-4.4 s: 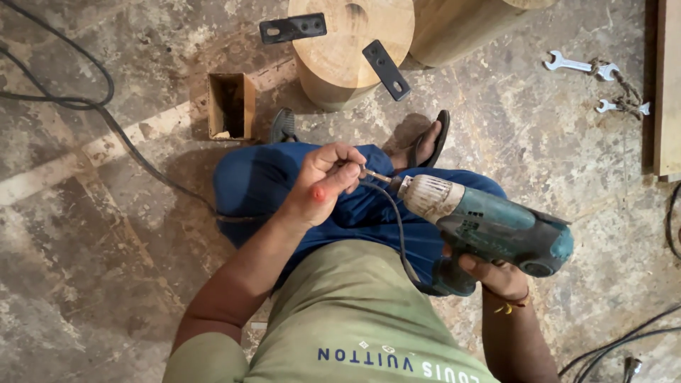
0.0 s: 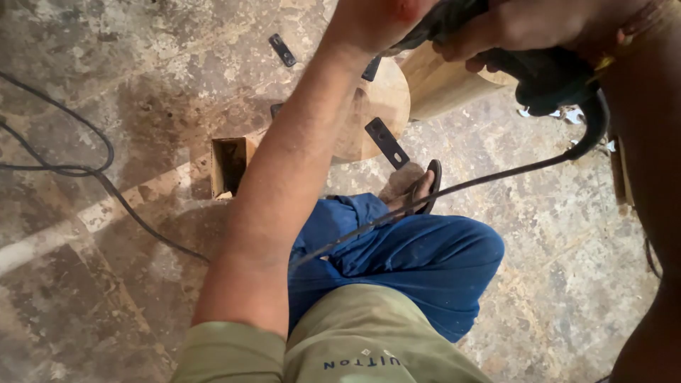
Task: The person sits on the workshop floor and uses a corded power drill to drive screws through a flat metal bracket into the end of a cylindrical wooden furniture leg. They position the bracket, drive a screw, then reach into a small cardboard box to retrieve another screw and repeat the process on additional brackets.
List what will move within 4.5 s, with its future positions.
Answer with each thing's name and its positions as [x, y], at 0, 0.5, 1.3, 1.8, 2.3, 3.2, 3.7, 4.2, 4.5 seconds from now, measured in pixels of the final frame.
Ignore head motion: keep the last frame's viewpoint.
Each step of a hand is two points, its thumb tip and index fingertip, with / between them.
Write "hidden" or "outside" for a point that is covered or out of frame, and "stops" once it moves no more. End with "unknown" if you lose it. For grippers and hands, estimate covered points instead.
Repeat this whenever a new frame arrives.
teal corded power drill: [484, 27] [487, 24] [489, 106] [472, 158] [467, 151] stops
cylindrical wooden leg with three brackets: [367, 112] [367, 112] [367, 112] [336, 45] [340, 27] [272, 18] [213, 20] outside outside
right hand: [522, 47]/[521, 32] [467, 63]/[468, 36] [472, 137]/[477, 95] [469, 177]/[462, 154] [462, 172]/[456, 154] [456, 172]/[448, 160] [454, 168]/[447, 151] [457, 172]/[450, 156] [456, 173]/[451, 157]

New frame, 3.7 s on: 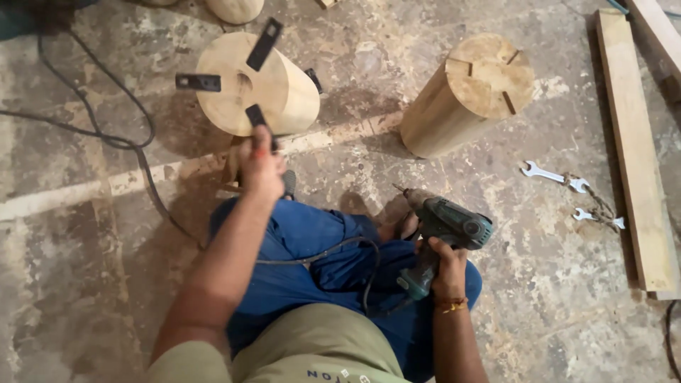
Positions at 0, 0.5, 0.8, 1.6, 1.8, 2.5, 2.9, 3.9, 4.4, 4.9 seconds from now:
teal corded power drill: [447, 226] [449, 230] [449, 231] [474, 245] [512, 263] [492, 300] [482, 302] stops
cylindrical wooden leg with three brackets: [259, 87] [275, 60] [283, 56] [236, 59] [232, 56] [221, 44] [218, 29] stops
flat black metal bracket: [314, 80] [314, 80] [314, 80] [314, 80] [314, 80] [314, 80] [314, 80] [313, 59] [325, 97] [455, 145]
left hand: [259, 124]/[268, 139] [262, 33]/[267, 39] [247, 13]/[245, 11] [181, 39]/[190, 49] [187, 43]/[196, 52] [179, 34]/[194, 52] [291, 124]/[284, 125] [324, 87]/[308, 85] [324, 120]/[317, 116] [410, 162]/[402, 159]
right hand: [433, 240]/[430, 224] [435, 245]/[433, 231] [435, 246]/[434, 231] [464, 259]/[460, 233] [505, 273]/[492, 245] [507, 307]/[495, 289] [528, 305]/[521, 314] unknown

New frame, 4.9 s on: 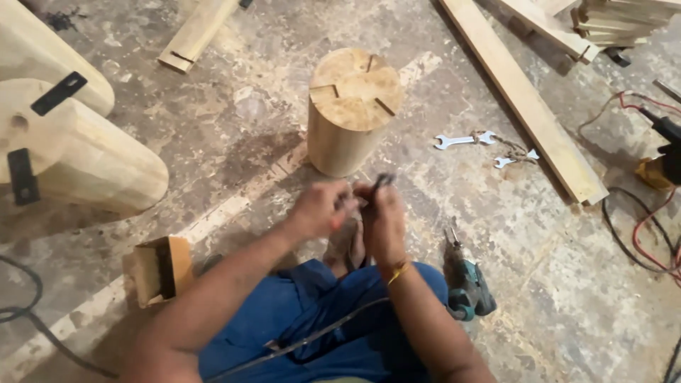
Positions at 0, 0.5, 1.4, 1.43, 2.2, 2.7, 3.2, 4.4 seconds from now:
cylindrical wooden leg with notched end: [351, 109] [338, 86] [310, 193] [305, 196] [293, 227] [279, 232] [322, 225] [327, 218]
flat black metal bracket: [378, 186] [389, 100] [361, 134] [356, 137] [383, 180] [420, 214] [354, 281] [371, 256]
left hand: [351, 195]/[343, 193] [304, 71]/[305, 68] [262, 209]/[262, 188] [252, 218]/[255, 192] [245, 220]/[248, 215] [226, 218]/[228, 208] [266, 213]/[274, 209] [265, 209]/[274, 202]
right hand: [382, 188]/[368, 184] [391, 107]/[384, 108] [357, 144]/[345, 145] [353, 146]/[343, 144] [373, 182]/[364, 184] [405, 220]/[399, 219] [359, 294]/[354, 273] [378, 252]/[390, 221]

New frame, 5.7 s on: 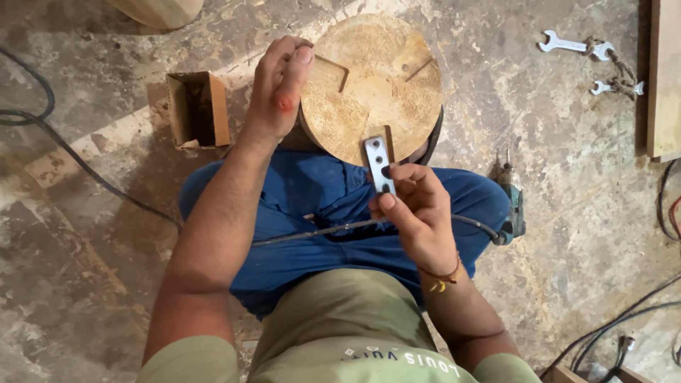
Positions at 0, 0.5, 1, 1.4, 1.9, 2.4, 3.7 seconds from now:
teal corded power drill: [512, 207] [512, 207] [512, 207] [512, 207] [512, 207] [520, 207] [537, 253]
flat black metal bracket: [379, 167] [384, 157] [385, 157] [392, 154] stops
left hand: [305, 54]/[313, 54] [302, 53]/[312, 56] [303, 52]/[312, 58] [300, 46]/[311, 55] [186, 19]/[209, 26] [244, 83]/[256, 92] [412, 224]/[416, 217]
right hand: [390, 199]/[395, 175] [388, 195]/[394, 172] [387, 195]/[399, 165] [409, 187]/[420, 161] [564, 199]/[575, 197] [529, 232]/[512, 215] [521, 285]/[501, 249]

